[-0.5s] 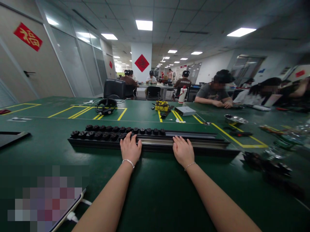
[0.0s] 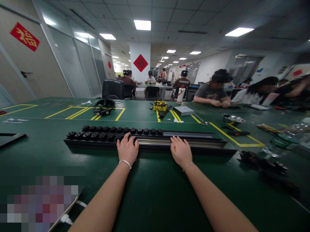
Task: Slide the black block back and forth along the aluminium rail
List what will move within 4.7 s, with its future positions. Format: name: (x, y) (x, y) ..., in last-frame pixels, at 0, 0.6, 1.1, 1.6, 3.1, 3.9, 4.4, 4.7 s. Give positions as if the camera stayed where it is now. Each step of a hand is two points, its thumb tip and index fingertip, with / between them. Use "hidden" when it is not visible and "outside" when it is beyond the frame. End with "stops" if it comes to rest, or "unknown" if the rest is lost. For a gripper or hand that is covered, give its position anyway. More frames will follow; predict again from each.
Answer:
left hand: (136, 141)/(135, 137) (136, 141)/(135, 139) (135, 141)/(136, 140) (133, 140)/(130, 131) (133, 140)/(129, 136) stops
right hand: (173, 144)/(170, 138) (173, 145)/(170, 141) (173, 145)/(170, 144) (174, 145)/(171, 147) stops

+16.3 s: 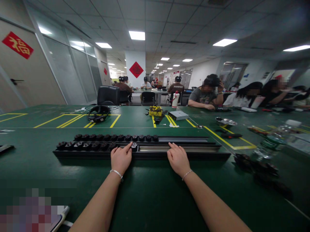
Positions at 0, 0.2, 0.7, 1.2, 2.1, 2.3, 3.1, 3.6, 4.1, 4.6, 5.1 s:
left hand: (130, 148)/(131, 143) (130, 149)/(131, 143) (131, 150)/(134, 147) (131, 150)/(133, 147) (131, 150)/(134, 147) (132, 150)/(134, 147) (134, 150)/(135, 145) (135, 150)/(135, 145) stops

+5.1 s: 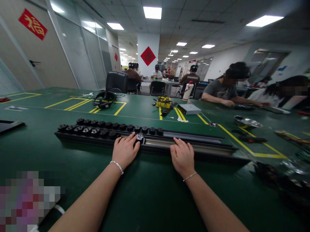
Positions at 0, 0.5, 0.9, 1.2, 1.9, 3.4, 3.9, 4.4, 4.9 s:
right hand: (173, 147)/(170, 148) (173, 147)/(170, 149) (172, 147)/(170, 148) (172, 148)/(170, 140) stops

